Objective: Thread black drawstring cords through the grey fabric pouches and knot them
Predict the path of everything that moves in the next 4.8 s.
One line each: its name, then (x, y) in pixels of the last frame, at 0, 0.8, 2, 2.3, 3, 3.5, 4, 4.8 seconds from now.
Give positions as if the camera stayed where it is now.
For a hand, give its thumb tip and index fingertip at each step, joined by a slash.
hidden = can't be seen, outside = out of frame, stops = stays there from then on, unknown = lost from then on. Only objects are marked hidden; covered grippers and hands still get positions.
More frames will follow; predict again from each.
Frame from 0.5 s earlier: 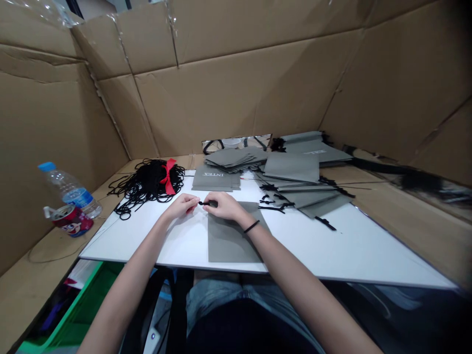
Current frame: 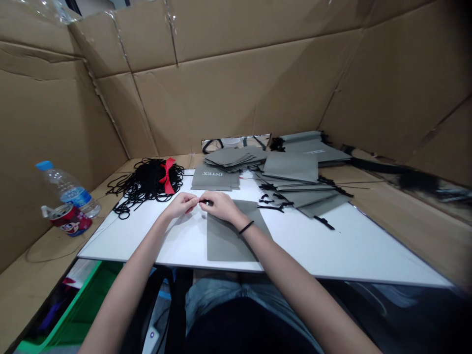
grey fabric pouch with black drawstring: (234, 231) (233, 232) (225, 224) (212, 185) (249, 166) (252, 166) (245, 191) (245, 192)
left hand: (202, 199)/(190, 209) (202, 199)/(200, 203) (202, 201)/(201, 202) (216, 218)/(219, 206) (226, 203)/(232, 199) (224, 198)/(225, 196) (220, 197)/(221, 195) (217, 197)/(220, 194)
right hand: (202, 204)/(200, 206) (205, 201)/(202, 204) (212, 181)/(210, 184) (242, 161)/(242, 159) unknown

